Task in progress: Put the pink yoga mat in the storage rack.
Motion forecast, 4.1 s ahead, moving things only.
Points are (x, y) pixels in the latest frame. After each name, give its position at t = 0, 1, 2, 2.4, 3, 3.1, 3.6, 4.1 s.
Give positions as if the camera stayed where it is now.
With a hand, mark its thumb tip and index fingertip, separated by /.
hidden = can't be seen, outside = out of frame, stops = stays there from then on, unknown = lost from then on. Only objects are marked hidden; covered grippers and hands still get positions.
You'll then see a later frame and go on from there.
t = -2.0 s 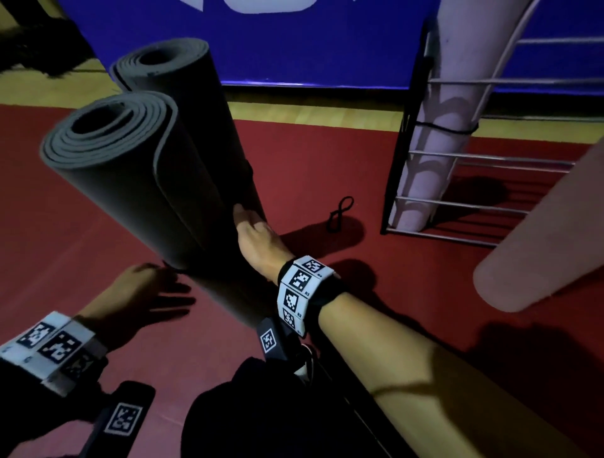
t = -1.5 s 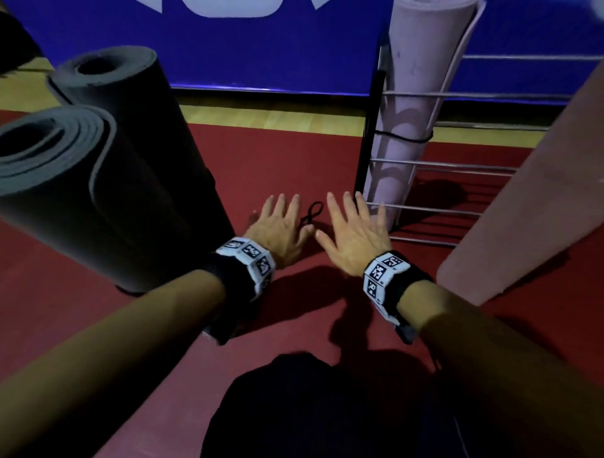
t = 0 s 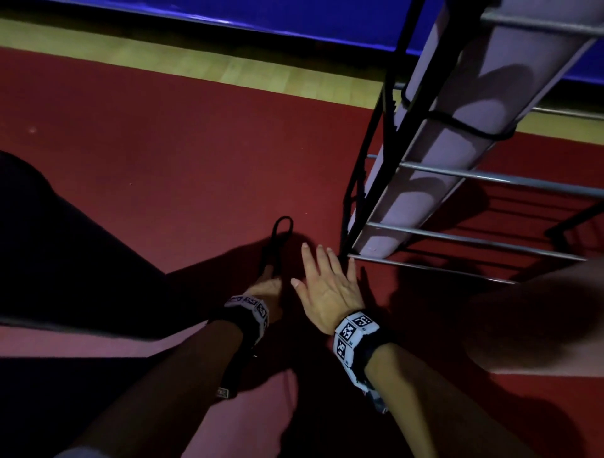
black elastic cord loop: (277, 244) (498, 408) outside hidden outside hidden outside hidden
rolled pink yoga mat: (543, 321) (543, 321) outside outside outside outside (413, 316) (365, 362)
left hand: (278, 302)/(278, 279) (492, 311)/(518, 287) unknown
right hand: (296, 277)/(308, 243) (523, 319)/(528, 337) unknown

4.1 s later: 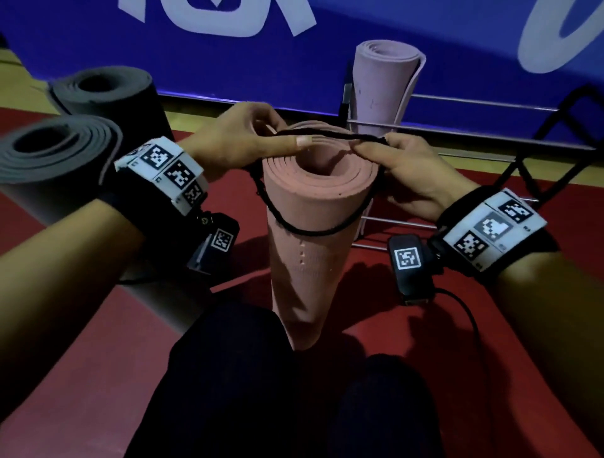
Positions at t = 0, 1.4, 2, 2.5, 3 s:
black elastic cord loop: (316, 232) (307, 246) (304, 274) (303, 288) (301, 301)
left hand: (312, 139)/(287, 142) (283, 175)/(288, 187) (271, 222)/(271, 226) unknown
right hand: (348, 147)/(356, 151) (345, 186)/(342, 191) (352, 228)/(356, 229) unknown

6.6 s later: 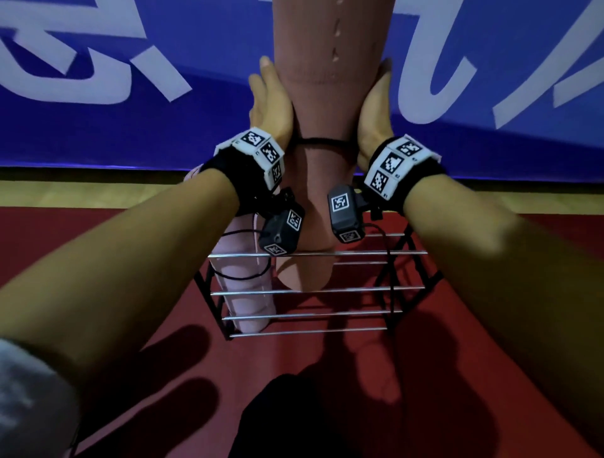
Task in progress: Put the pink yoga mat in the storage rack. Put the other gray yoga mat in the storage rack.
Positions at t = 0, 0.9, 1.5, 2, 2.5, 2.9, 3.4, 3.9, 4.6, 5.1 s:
black elastic cord loop: (323, 143) (308, 198) (307, 224) (310, 234) (310, 268) (311, 274) (319, 285) hidden hidden hidden
rolled pink yoga mat: (326, 118) (308, 162) (313, 176) (313, 193) (308, 224) (315, 212) (325, 271) (347, 329) stops
left hand: (262, 60)/(256, 69) (262, 118)/(276, 125) (268, 108)/(284, 114) (272, 123)/(297, 130) (286, 149)/(291, 159) (287, 178)/(286, 171) (300, 174)/(288, 168) (100, 321)/(79, 301) outside outside
right hand: (388, 46)/(360, 77) (358, 133)/(339, 144) (359, 159)/(341, 172) (358, 171)/(338, 185) (353, 184)/(326, 194) (338, 158)/(330, 172) (340, 175)/(342, 177) (117, 304)/(141, 266) outside outside

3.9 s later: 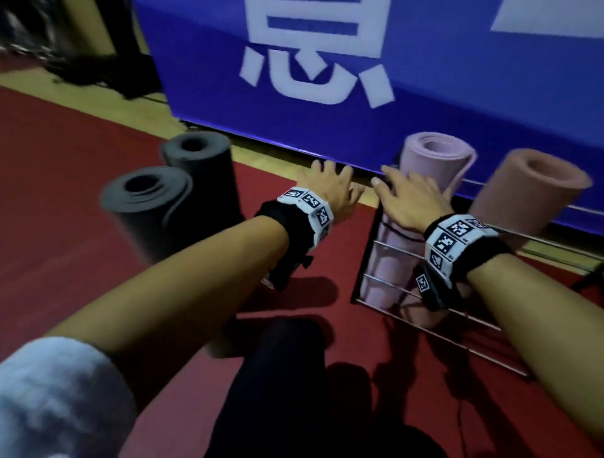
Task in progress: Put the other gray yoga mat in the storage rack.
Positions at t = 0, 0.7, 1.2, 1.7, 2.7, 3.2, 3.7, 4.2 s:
rolled gray yoga mat: (165, 231) (159, 260) (165, 259) (216, 248) (477, 264) (587, 309) outside outside
left hand: (359, 187)/(344, 178) (126, 171)/(105, 174) (132, 171)/(131, 187) (188, 154)/(196, 178) (516, 155)/(481, 174) outside outside outside
right hand: (376, 179)/(384, 171) (161, 176)/(181, 166) (160, 179)/(181, 164) (227, 175)/(241, 162) (490, 223)/(588, 167) outside outside outside

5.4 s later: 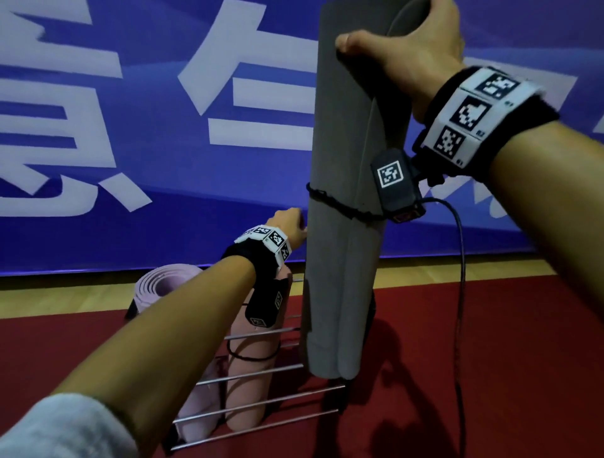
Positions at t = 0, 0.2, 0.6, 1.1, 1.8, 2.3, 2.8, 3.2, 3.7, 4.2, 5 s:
rolled gray yoga mat: (351, 184) (351, 155) (338, 158) (328, 195) (304, 269) (291, 293) (285, 318) (282, 332) (286, 325) (290, 328) (289, 335)
left hand: (309, 228)/(301, 228) (307, 217)/(302, 218) (300, 237)/(300, 231) (291, 288)/(287, 267) (267, 300)/(270, 270) (255, 294)/(263, 264) (251, 306)/(258, 269) (247, 309)/(244, 281) (232, 311)/(257, 267) (251, 319)/(259, 277) (246, 325)/(256, 283)
right hand: (346, 32)/(398, 13) (355, 20)/(373, 52) (339, 36)/(368, 46) (325, 114)/(363, 88) (296, 220)/(327, 195) (279, 248)/(310, 220) (271, 283)/(301, 255) (265, 303)/(299, 271) (277, 334)/(304, 312) (278, 335)/(312, 308) (276, 329)/(298, 285)

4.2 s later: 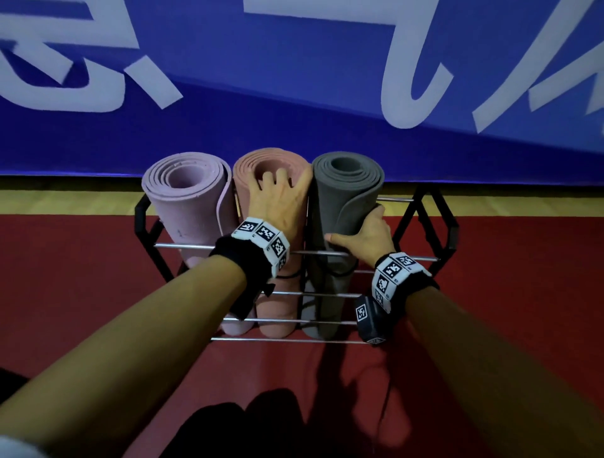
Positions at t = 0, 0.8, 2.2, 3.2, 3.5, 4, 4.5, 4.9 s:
rolled gray yoga mat: (337, 236) (336, 241) (344, 221) stops
rolled gray yoga mat: hidden hidden outside outside outside outside (198, 386) (398, 344)
left hand: (295, 214)/(306, 163) (290, 220)/(303, 169) (120, 249)/(96, 220) outside outside outside (187, 277)/(179, 212) (332, 212)/(355, 194)
right hand: (326, 236)/(368, 210) (325, 226)/(356, 177) (114, 244)/(139, 205) outside outside outside/(6, 238) (197, 335)/(279, 247) (385, 294)/(506, 223)

